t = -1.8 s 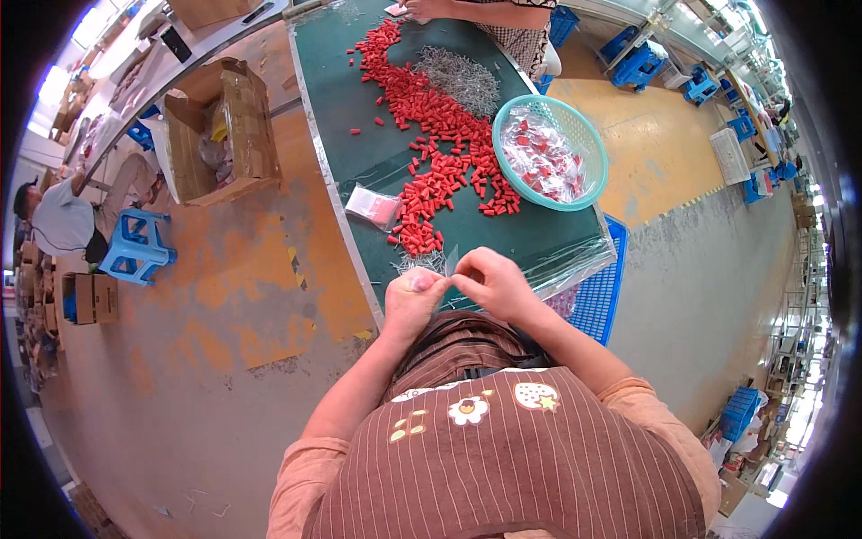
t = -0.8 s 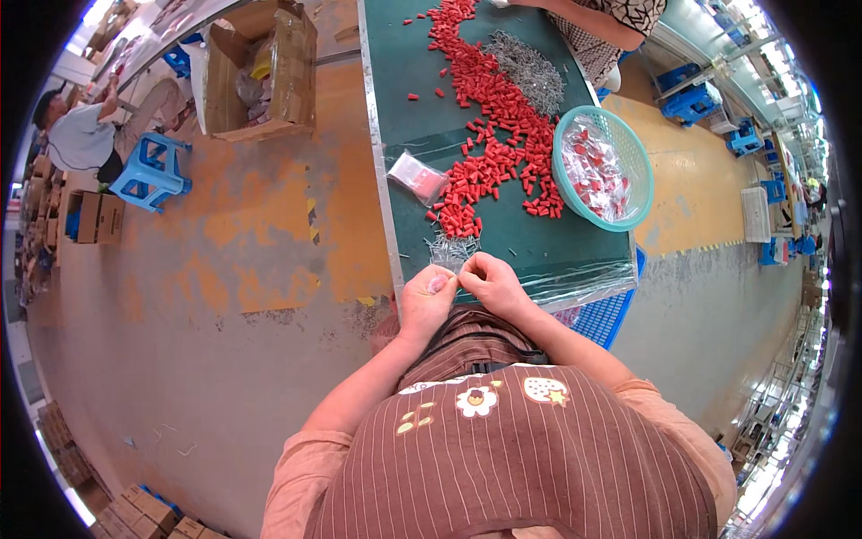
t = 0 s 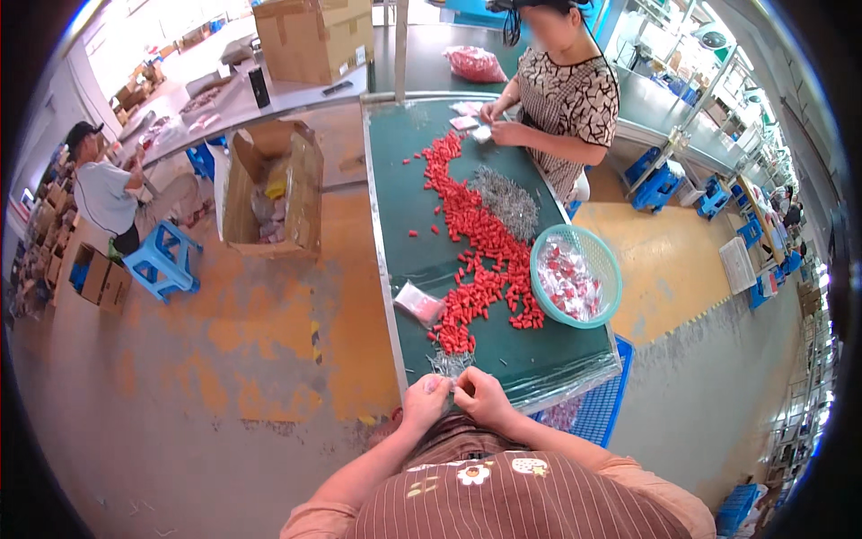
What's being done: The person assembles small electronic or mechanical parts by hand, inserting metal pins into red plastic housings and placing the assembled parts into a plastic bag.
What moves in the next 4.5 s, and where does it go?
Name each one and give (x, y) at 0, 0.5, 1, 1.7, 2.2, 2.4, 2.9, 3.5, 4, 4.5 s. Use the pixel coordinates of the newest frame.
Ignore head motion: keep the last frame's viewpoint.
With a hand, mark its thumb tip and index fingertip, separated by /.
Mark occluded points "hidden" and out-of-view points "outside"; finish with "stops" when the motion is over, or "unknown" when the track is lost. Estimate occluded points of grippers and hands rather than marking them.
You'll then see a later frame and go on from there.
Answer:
small clear plastic bags: (443, 387) (376, 392) (375, 398) (403, 398) (408, 416) (416, 392) (423, 379) (424, 381) (436, 374) (458, 366)
small pile of metal pins: (450, 362) (457, 359) (455, 356) (474, 360) (495, 370) (494, 368) (507, 351) stops
red plastic housing: hidden hidden hidden hidden (429, 331) (429, 331) (426, 338) (422, 346) (397, 333) (397, 333)
left hand: (448, 382)/(448, 384) (377, 394)/(377, 397) (376, 397)/(376, 401) (405, 396)/(406, 399) (412, 410)/(411, 411) (419, 393)/(418, 395) (425, 382)/(423, 385) (426, 383)/(425, 385) (437, 379)/(435, 382) (457, 371)/(454, 373)
right hand: (457, 390)/(462, 390) (413, 380)/(411, 376) (461, 368)/(463, 366) (466, 368)/(467, 365) (453, 354)/(452, 351) (470, 351)/(470, 347) (439, 336)/(440, 333) (476, 330)/(479, 327) (500, 346)/(499, 341) (510, 346)/(505, 345)

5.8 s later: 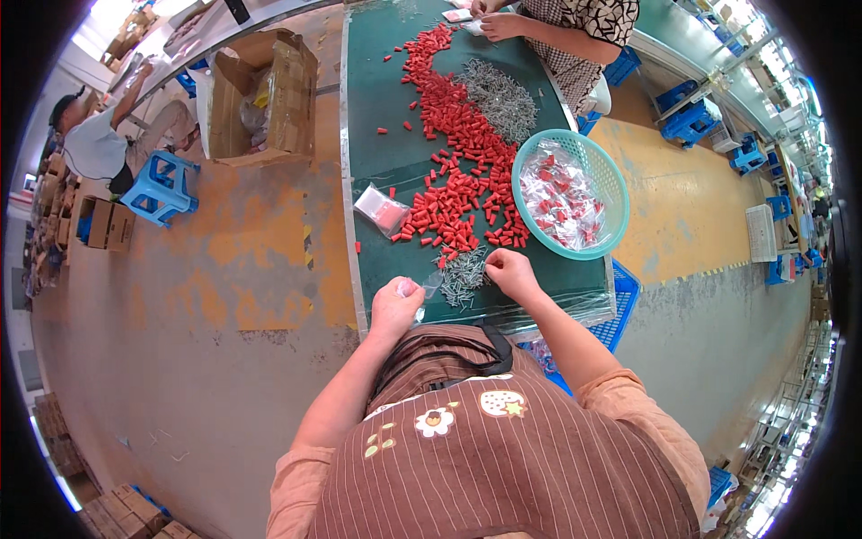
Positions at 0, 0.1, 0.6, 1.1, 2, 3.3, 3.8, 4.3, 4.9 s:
small clear plastic bags: (423, 287) (423, 285) (433, 284) (439, 281) (414, 283) (376, 302) (385, 282) (409, 267) (414, 272)
red plastic housing: (357, 247) (357, 247) (357, 247) (357, 247) (357, 247) hidden (404, 185) (410, 261) hidden
left hand: (422, 293)/(418, 296) (422, 291)/(417, 294) (431, 291)/(425, 294) (437, 289)/(430, 290) (413, 288)/(411, 289) (376, 303)/(376, 305) (384, 284)/(383, 285) (416, 270)/(413, 273) (426, 274)/(417, 277)
right hand: (490, 268)/(489, 264) (489, 266)/(488, 263) (495, 271)/(495, 271) (455, 283)/(457, 277) (449, 253)/(442, 249) (403, 194)/(402, 193) (407, 196)/(406, 191) (419, 268)/(419, 261) (435, 278)/(426, 273)

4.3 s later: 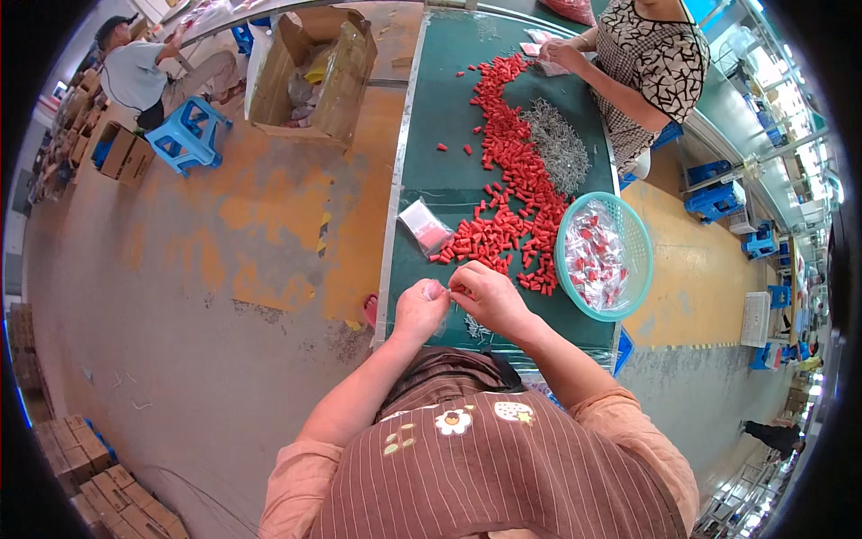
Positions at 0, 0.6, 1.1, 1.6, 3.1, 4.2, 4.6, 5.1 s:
small clear plastic bags: (443, 291) (449, 298) (456, 307) (466, 309) (458, 326) (461, 338) (469, 327) (467, 312)
left hand: (446, 295)/(443, 296) (457, 301)/(446, 302) (464, 305)/(465, 305) (469, 312)/(470, 306) (476, 316)/(479, 309) (469, 314)/(477, 294) (470, 317)/(474, 308) (463, 306)/(465, 301)
right hand: (457, 296)/(458, 289) (471, 310)/(463, 304) (477, 314)/(474, 308) (488, 311)/(487, 302) (521, 340)/(526, 332) (474, 330)/(479, 319) (491, 317)/(492, 312) (490, 312)/(490, 308)

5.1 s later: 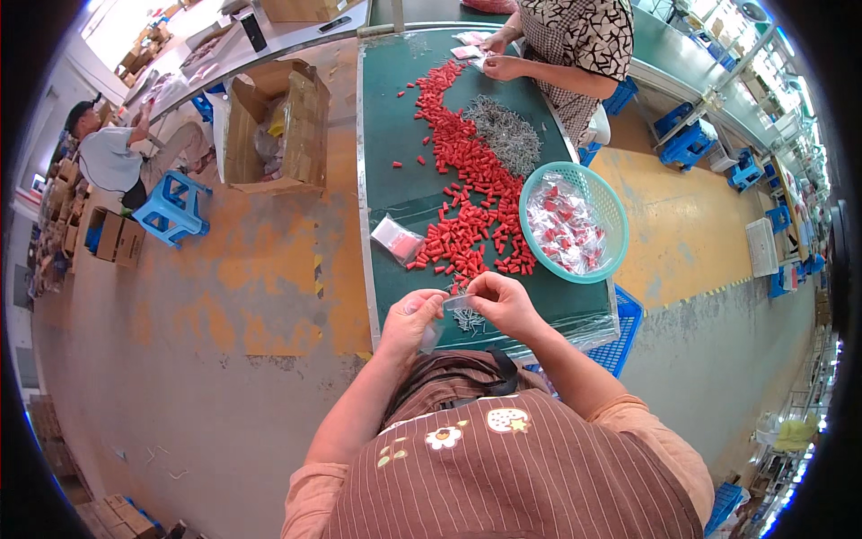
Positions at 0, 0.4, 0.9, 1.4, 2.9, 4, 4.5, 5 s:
small clear plastic bags: (447, 305) (448, 304) (450, 302) (449, 305) (448, 316) (466, 305) (486, 308) (475, 332)
left hand: (441, 299)/(444, 295) (452, 308)/(451, 303) (452, 311)/(451, 311) (461, 312)/(455, 314) (457, 320)/(453, 322) (468, 313)/(461, 316) (479, 311)/(478, 307) (468, 341)/(464, 342)
right hand: (469, 300)/(469, 297) (467, 296)/(461, 290) (470, 290)/(467, 278) (464, 308)/(464, 305) (463, 315)/(466, 314) (473, 306)/(478, 306) (493, 329)/(499, 323) (478, 347)/(481, 345)

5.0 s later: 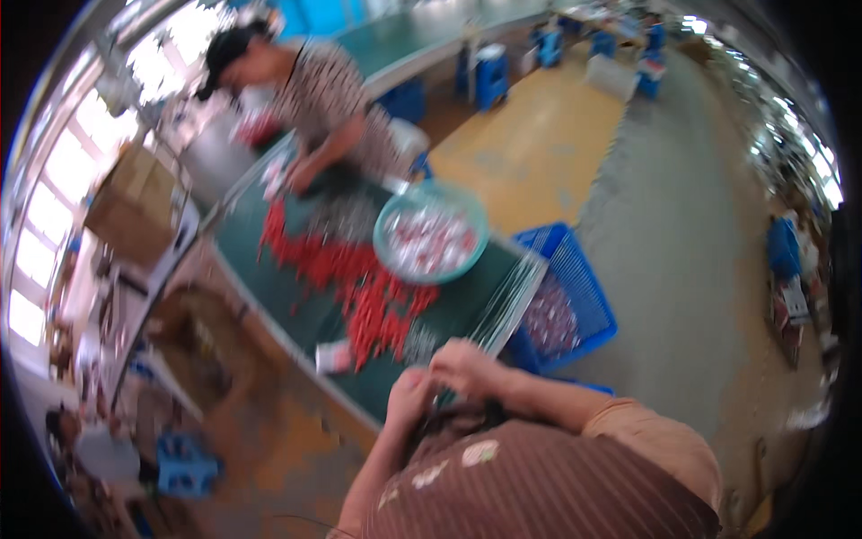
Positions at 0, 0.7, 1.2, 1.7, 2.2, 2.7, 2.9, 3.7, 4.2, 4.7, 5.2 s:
small clear plastic bags: (428, 372) (404, 400) (406, 390) (403, 372) (404, 376) (394, 384) (395, 383) (391, 390) (392, 378) stops
left hand: (432, 382)/(432, 384) (403, 399)/(404, 402) (404, 391)/(405, 395) (412, 374)/(411, 381) (406, 378)/(406, 383) (392, 382)/(389, 386) (392, 381)/(390, 385) (389, 389)/(389, 392) (389, 381)/(388, 385) (393, 377)/(391, 383) (397, 375)/(394, 382)
right hand: (435, 379)/(438, 375) (442, 342)/(443, 335) (449, 333)/(450, 330) (414, 373)/(412, 366) (416, 366)/(410, 360) (435, 343)/(433, 338) (433, 339)/(434, 337) (402, 331)/(398, 325) (392, 360)/(389, 354) (396, 369)/(393, 367) (396, 371)/(393, 369)

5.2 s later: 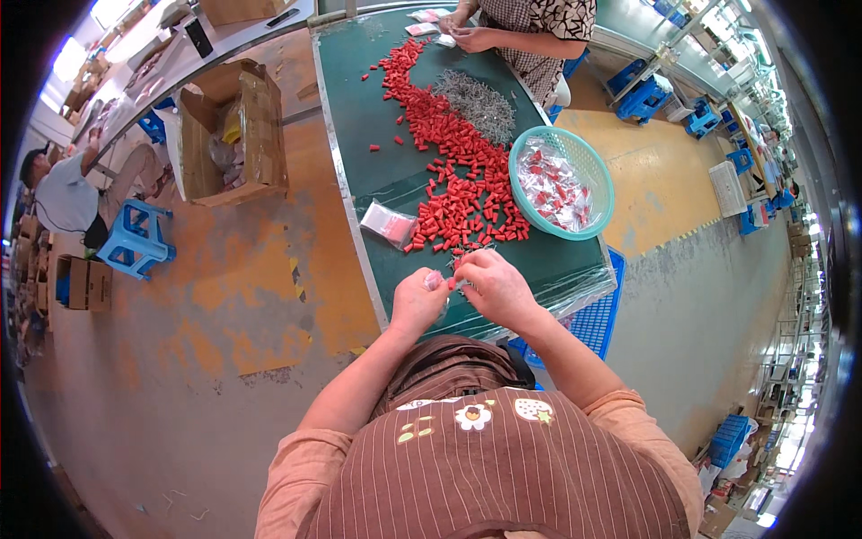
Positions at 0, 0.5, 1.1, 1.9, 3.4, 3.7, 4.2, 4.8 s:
small clear plastic bags: (446, 284) (448, 286) (463, 280) (449, 282) (479, 293) (477, 296) (478, 290) (490, 277)
left hand: (450, 285)/(440, 290) (457, 292)/(455, 290) (460, 283)/(457, 282) (446, 280)/(445, 279) (476, 291)/(476, 290) (475, 294)/(475, 293) (482, 290)/(481, 291) (492, 280)/(491, 281)
right hand: (466, 286)/(463, 281) (464, 292)/(465, 287) (481, 277)/(479, 267) (461, 285)/(463, 271) (497, 293)/(496, 293) (494, 295)/(494, 294) (492, 293)/(492, 291) (507, 279)/(510, 281)

